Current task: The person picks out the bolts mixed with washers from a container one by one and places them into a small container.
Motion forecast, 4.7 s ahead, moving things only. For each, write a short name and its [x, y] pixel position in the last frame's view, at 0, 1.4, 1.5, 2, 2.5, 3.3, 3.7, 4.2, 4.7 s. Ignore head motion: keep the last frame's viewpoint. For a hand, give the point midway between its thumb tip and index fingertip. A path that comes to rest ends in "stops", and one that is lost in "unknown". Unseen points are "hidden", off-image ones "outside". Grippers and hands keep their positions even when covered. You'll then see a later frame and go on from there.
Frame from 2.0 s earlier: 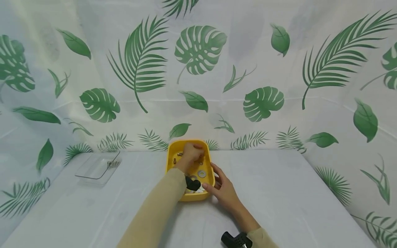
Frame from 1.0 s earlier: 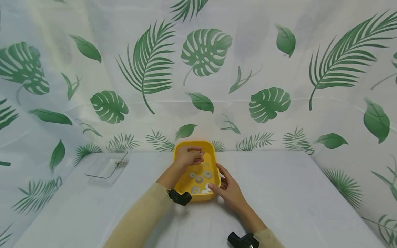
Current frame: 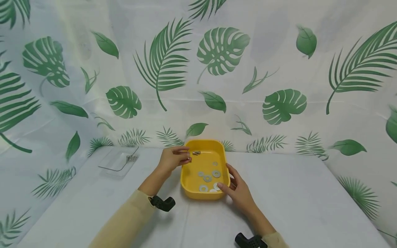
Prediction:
small metal bolt: [189, 154] [132, 146] [130, 147] [125, 149] [124, 154] [124, 158] [125, 159] hidden hidden
left hand: [196, 151] [139, 144] [137, 144] [133, 148] [130, 154] [130, 157] [131, 157] [132, 154] [153, 142]

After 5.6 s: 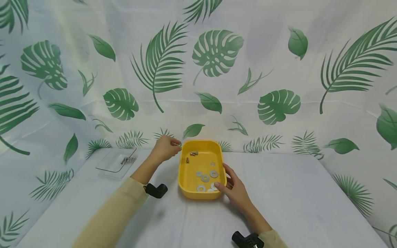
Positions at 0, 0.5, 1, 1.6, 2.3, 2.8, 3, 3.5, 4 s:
small metal bolt: [187, 161] [187, 161] hidden hidden [212, 158] [214, 157] [214, 157] [214, 162] [213, 163]
left hand: [188, 145] [200, 149] [201, 155] [205, 158] [219, 156] [217, 156] [218, 156] [223, 157] [223, 156]

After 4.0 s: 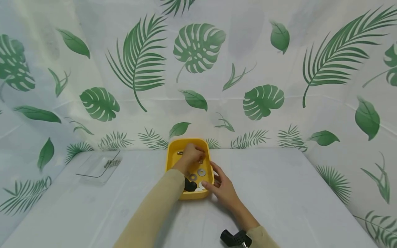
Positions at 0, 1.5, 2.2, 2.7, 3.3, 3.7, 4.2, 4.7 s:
small metal bolt: [201, 161] [187, 145] [148, 151] [125, 150] [107, 156] [106, 157] stops
left hand: [211, 154] [195, 146] [155, 149] [134, 150] [115, 155] [113, 157] stops

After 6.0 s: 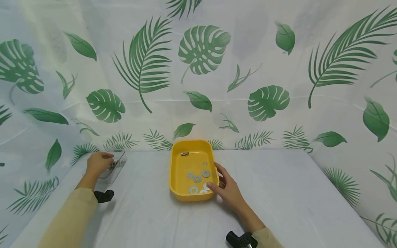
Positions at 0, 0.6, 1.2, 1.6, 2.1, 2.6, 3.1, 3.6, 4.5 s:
small metal bolt: [183, 155] [183, 155] [183, 155] [183, 155] [183, 155] [193, 154] [201, 153] [204, 155] [205, 155]
small metal bolt: [187, 154] [187, 154] [187, 154] [187, 154] [187, 154] [194, 154] [202, 155] stops
left hand: [120, 158] [138, 142] [171, 140] [185, 143] [192, 146] [192, 152] [207, 154] [208, 151] [211, 156]

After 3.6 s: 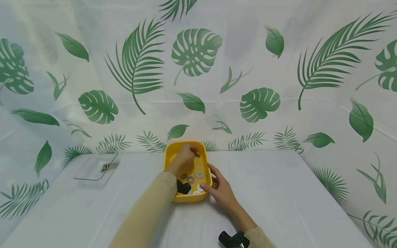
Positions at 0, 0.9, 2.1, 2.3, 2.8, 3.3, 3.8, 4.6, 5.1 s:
small metal bolt: [197, 156] [199, 156] [200, 158] [201, 159] [200, 161] [199, 154] [197, 146] [167, 152] [148, 155]
left hand: [202, 152] [205, 157] [207, 155] [207, 155] [206, 154] [207, 149] [205, 145] [177, 152] [156, 155]

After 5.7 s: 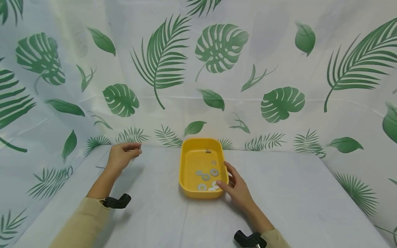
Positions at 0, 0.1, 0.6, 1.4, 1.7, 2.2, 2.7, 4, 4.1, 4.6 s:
small metal bolt: [140, 148] [137, 148] [127, 148] [125, 151] [126, 153] [127, 154] [127, 155] hidden hidden hidden
left hand: [148, 147] [145, 147] [134, 147] [133, 150] [134, 153] [135, 153] [133, 153] [193, 139] [197, 140] [212, 141]

